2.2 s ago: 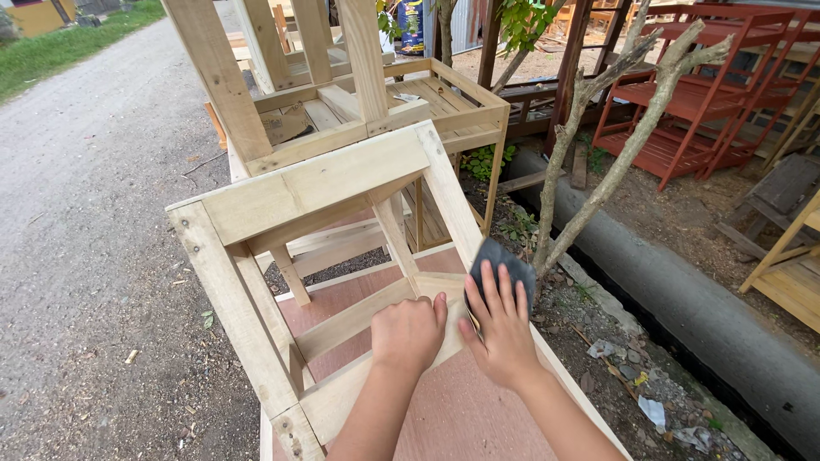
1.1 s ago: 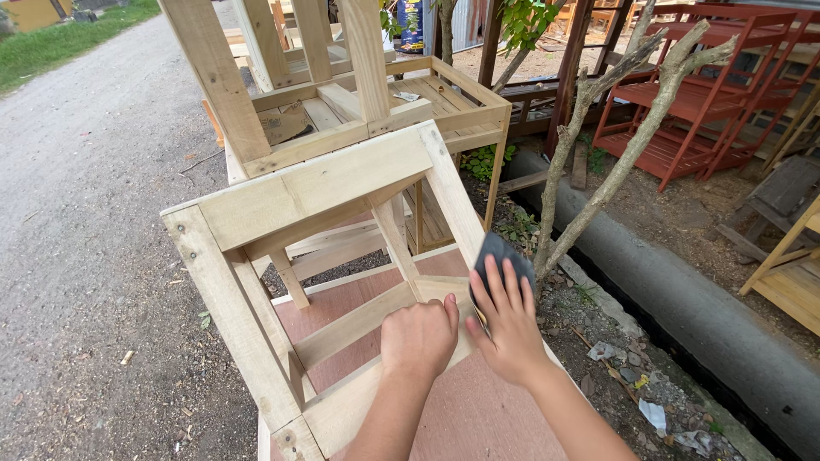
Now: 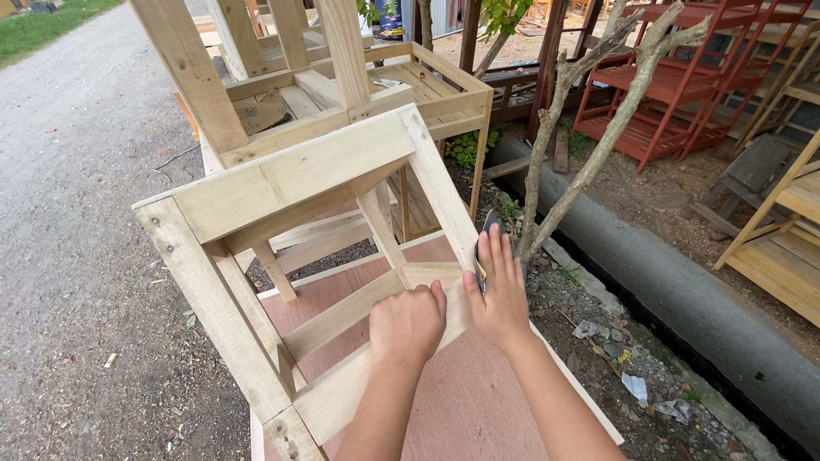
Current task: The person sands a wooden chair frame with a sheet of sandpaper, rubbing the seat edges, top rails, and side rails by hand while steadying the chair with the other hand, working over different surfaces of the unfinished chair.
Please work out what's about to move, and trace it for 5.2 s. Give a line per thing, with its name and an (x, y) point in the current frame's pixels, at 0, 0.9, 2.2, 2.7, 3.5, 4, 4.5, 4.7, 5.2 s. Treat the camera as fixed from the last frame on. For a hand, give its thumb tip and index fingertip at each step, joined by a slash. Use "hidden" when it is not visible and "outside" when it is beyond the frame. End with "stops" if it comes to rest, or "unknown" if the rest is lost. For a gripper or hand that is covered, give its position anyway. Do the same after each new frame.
dark gray folded sandpaper: (495, 250) (502, 283) (505, 271) (519, 307) (524, 308) (528, 313) (539, 334) (526, 304) (516, 282)
right hand: (461, 290)/(478, 248) (462, 312)/(478, 267) (473, 319)/(486, 272) (479, 359)/(499, 308) (483, 366)/(505, 318) (487, 361)/(512, 313) (485, 362)/(509, 314) (486, 354)/(516, 307) (488, 333)/(505, 284)

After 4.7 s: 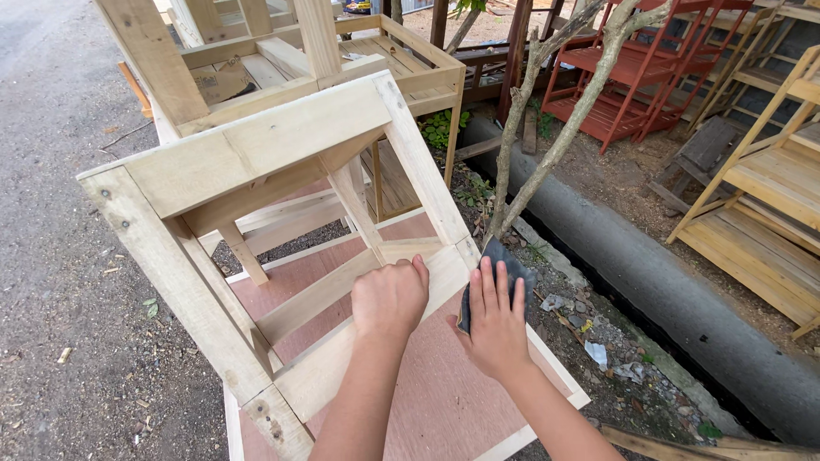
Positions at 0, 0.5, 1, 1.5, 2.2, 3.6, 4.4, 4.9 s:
dark gray folded sandpaper: (497, 280) (488, 260) (476, 279) (475, 270) (484, 289) (480, 268) (482, 265) (475, 283)
left hand: (418, 258)/(407, 287) (417, 261)/(405, 292) (418, 263)/(407, 292) (421, 265)/(409, 295) (416, 267)/(404, 297) (411, 272)/(397, 302) stops
right hand: (460, 330)/(488, 284) (462, 309)/(477, 262) (462, 304)/(475, 257) (461, 292)/(472, 246) (473, 317)/(478, 269) (449, 298)/(464, 247) (463, 298)/(482, 258) (459, 304)/(480, 264)

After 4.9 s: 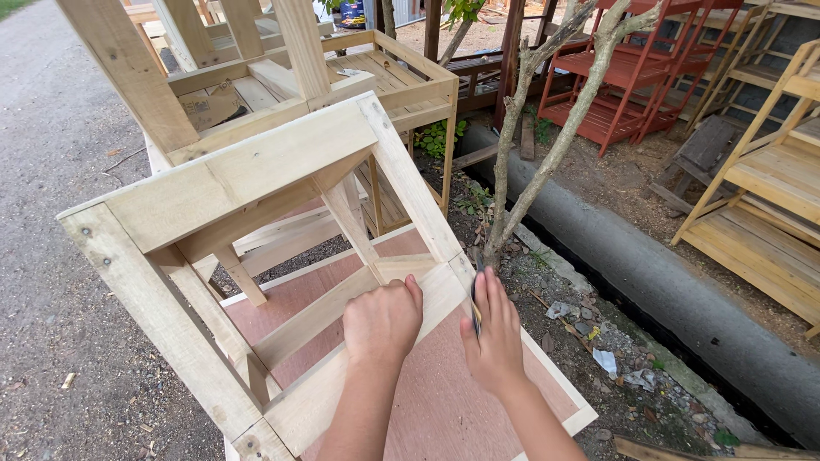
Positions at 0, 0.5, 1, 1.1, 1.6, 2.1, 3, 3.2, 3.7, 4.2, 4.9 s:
dark gray folded sandpaper: (479, 292) (492, 297) (481, 282) (466, 252) (455, 225) (442, 235) (455, 254) (476, 298) (474, 259) (462, 234) (476, 226)
left hand: (411, 279)/(400, 309) (413, 279)/(401, 311) (414, 278)/(403, 307) (414, 278)/(403, 307) (415, 281)/(403, 309) (415, 277)/(404, 305) (410, 275)/(399, 305) (411, 271)/(400, 303) (414, 273)/(405, 304) (419, 273)/(408, 304) (424, 270)/(414, 300)
right hand: (464, 315)/(483, 272) (459, 317)/(474, 274) (442, 309)/(452, 262) (437, 297)/(450, 250) (426, 273)/(438, 225) (433, 263)/(444, 219) (452, 283)/(463, 242) (460, 314)/(468, 266) (452, 294)/(457, 251) (442, 286)/(441, 242) (450, 280)/(445, 240)

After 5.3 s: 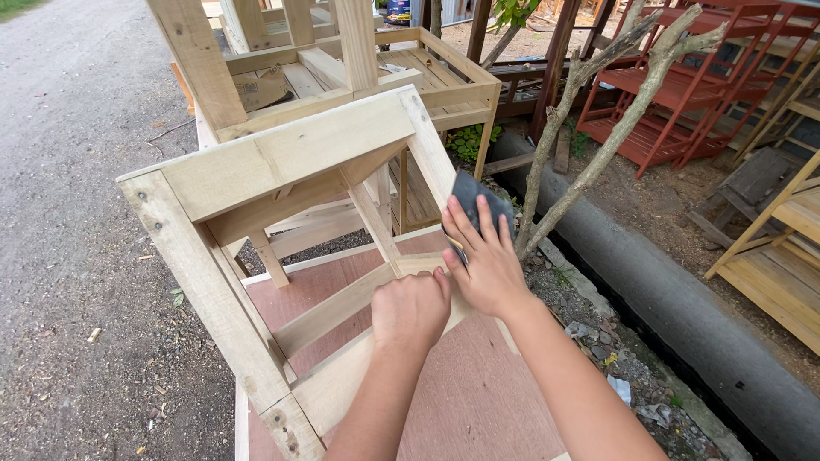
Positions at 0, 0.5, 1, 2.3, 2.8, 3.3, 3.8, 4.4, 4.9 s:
dark gray folded sandpaper: (479, 209) (459, 187) (444, 183) (492, 299) (493, 281) (471, 254) (465, 265) (458, 279) (450, 289)
unfinished wooden chair frame: (323, 248) (322, 251) (316, 256) (305, 249) (312, 246) (328, 244) (338, 237) stops
left hand: (442, 271)/(428, 301) (429, 260)/(404, 219) (435, 269)/(418, 292) (429, 271)/(415, 292) (430, 268)/(416, 284) (376, 290)/(366, 328) (391, 282)/(375, 322) (389, 284)/(378, 326) (394, 285)/(382, 326)
right hand: (449, 263)/(449, 223) (427, 233)/(427, 197) (427, 220)/(431, 180) (473, 294)/(490, 254) (471, 292)/(485, 251) (424, 273)/(447, 230) (416, 281)/(445, 239) (409, 288)/(437, 241) (401, 304)/(428, 253)

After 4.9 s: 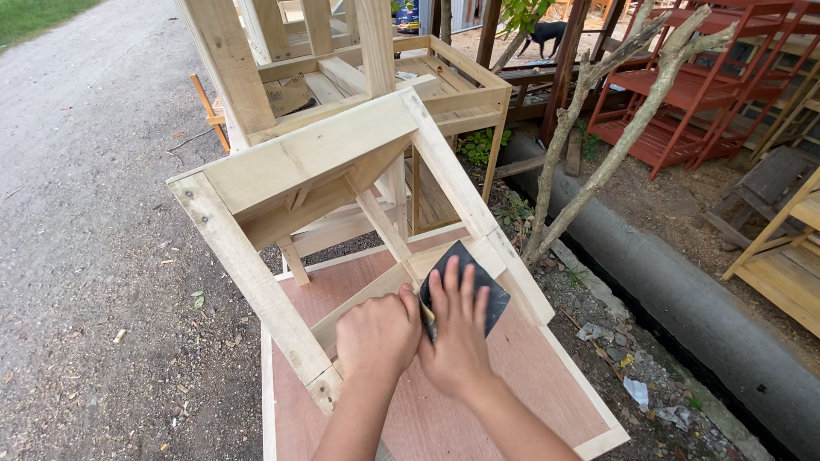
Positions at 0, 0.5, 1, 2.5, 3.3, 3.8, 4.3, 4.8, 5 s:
dark gray folded sandpaper: (464, 289) (485, 257) (514, 248) (513, 237) (506, 224) (491, 224) (488, 241) (512, 235) (507, 223)
right hand: (415, 305)/(442, 254) (430, 266)/(460, 230) (464, 258)/(498, 229) (477, 259)/(483, 222) (480, 259)/(486, 222) (478, 256)/(487, 216) (482, 257)/(492, 221) (485, 263)/(478, 230) (492, 259)/(482, 227)

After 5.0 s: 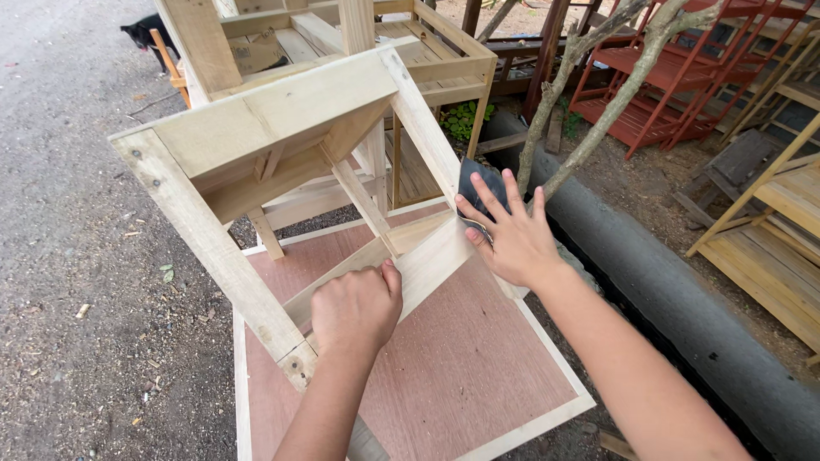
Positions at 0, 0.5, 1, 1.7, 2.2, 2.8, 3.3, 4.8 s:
dark gray folded sandpaper: (487, 199) (496, 195) (474, 212) (447, 235) (434, 252) (468, 233) (477, 241) (448, 246)
unfinished wooden chair frame: (328, 207) (334, 206) (334, 206) (334, 209) (337, 209) (344, 207) (342, 210) (328, 213)
left hand: (389, 263)/(375, 304) (393, 260)/(378, 302) (390, 257)/(377, 298) (371, 249)/(365, 258) (375, 249)/(372, 258) (387, 248)/(381, 258) (381, 251)/(379, 258) (379, 257)/(376, 264)
right hand: (471, 234)/(462, 203) (468, 226)/(457, 195) (436, 253)/(440, 214) (398, 272)/(421, 222) (391, 269)/(420, 224) (410, 258)/(448, 221) (419, 243)/(462, 216) (406, 265)/(448, 229)

